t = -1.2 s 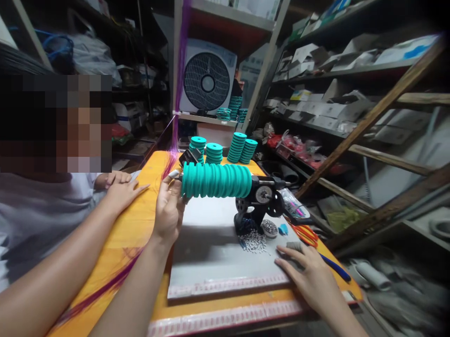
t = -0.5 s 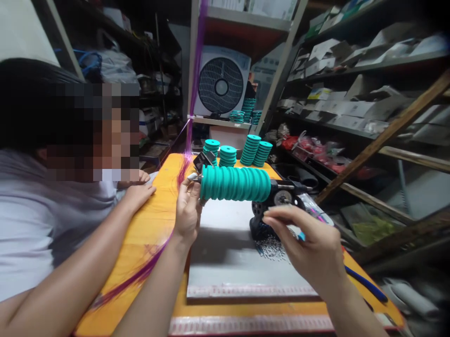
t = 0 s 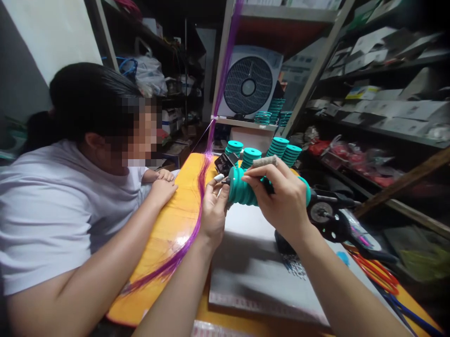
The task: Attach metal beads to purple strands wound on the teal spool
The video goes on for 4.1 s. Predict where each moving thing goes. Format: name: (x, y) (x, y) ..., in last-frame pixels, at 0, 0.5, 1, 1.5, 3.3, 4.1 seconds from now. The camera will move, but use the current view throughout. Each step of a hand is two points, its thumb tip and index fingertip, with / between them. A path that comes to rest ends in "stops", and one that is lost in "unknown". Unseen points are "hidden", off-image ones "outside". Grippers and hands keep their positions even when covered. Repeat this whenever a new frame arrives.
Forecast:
left hand: (227, 184)/(224, 177) (228, 184)/(223, 177) (229, 185)/(225, 177) (228, 185)/(225, 177) (184, 173)/(195, 174) (191, 172)/(192, 169)
right hand: (249, 176)/(248, 179) (246, 182)/(246, 185) (317, 240)/(312, 236) (335, 281)/(330, 280) (339, 295)/(333, 286) (315, 220)/(308, 215)

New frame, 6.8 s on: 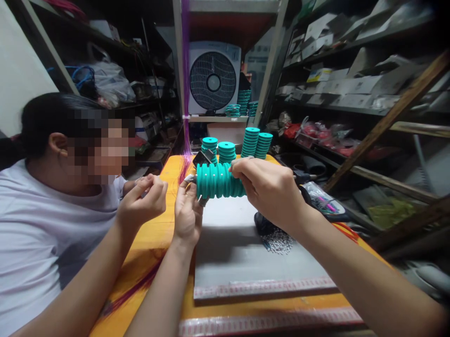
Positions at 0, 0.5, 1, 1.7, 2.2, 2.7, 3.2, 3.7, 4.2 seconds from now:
small metal bead: hidden hidden hidden (296, 251) (261, 183) (240, 165) (236, 169) hidden hidden
left hand: (163, 195)/(171, 195) (153, 182)/(168, 185) (157, 197)/(178, 192) (159, 198)/(179, 197) unknown
right hand: (244, 172)/(235, 179) (244, 182)/(234, 187) (309, 264)/(305, 259) (302, 252)/(295, 253) (274, 190)/(266, 188) (252, 167)/(247, 168) (246, 171)/(240, 175) (304, 248)/(304, 250) (306, 238)/(300, 240)

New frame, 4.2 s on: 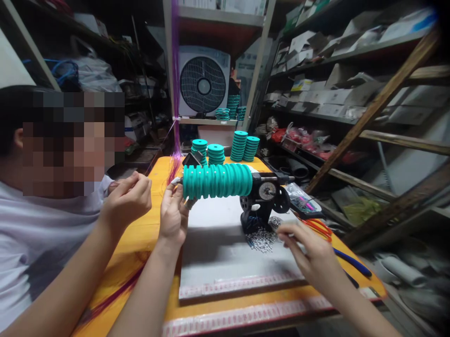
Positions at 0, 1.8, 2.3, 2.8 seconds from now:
small metal bead: hidden (274, 262) (266, 199) (239, 165)
right hand: (283, 233)/(278, 235) (277, 261)/(279, 261) (273, 204)/(272, 203) (250, 167)/(244, 171)

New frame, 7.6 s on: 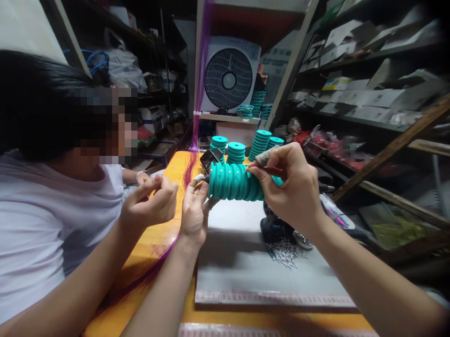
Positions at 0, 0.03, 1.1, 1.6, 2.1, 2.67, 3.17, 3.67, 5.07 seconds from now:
left hand: (160, 179)/(162, 185) (160, 178)/(163, 184) (166, 179)/(169, 186) (167, 177)/(174, 190) (167, 178)/(164, 177) (182, 208)/(173, 196) (172, 188)/(178, 186) (177, 181)/(180, 196) unknown
right hand: (255, 169)/(272, 167) (254, 169)/(271, 168) (256, 169)/(262, 169) (257, 169)/(253, 175) (255, 174)/(247, 177) (245, 169)/(256, 164) (243, 171)/(251, 169) (241, 173)/(236, 169) unknown

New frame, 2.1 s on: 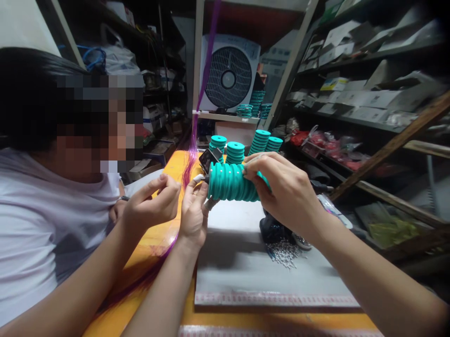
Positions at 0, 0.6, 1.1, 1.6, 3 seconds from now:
left hand: (166, 179)/(163, 178) (181, 209)/(172, 197) (171, 189)/(177, 186) (176, 182)/(179, 197) unknown
right hand: (256, 175)/(248, 179) (246, 170)/(257, 165) (244, 172)/(252, 170) (242, 174)/(237, 170) unknown

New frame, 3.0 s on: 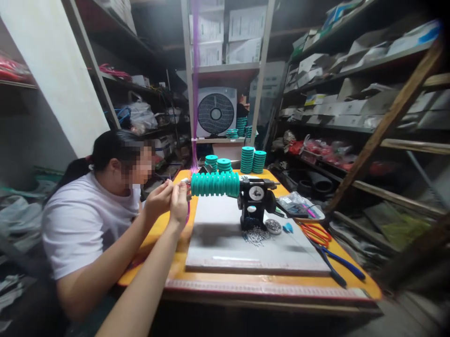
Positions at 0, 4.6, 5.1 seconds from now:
thin purple strand: hidden (156, 332) (174, 303)

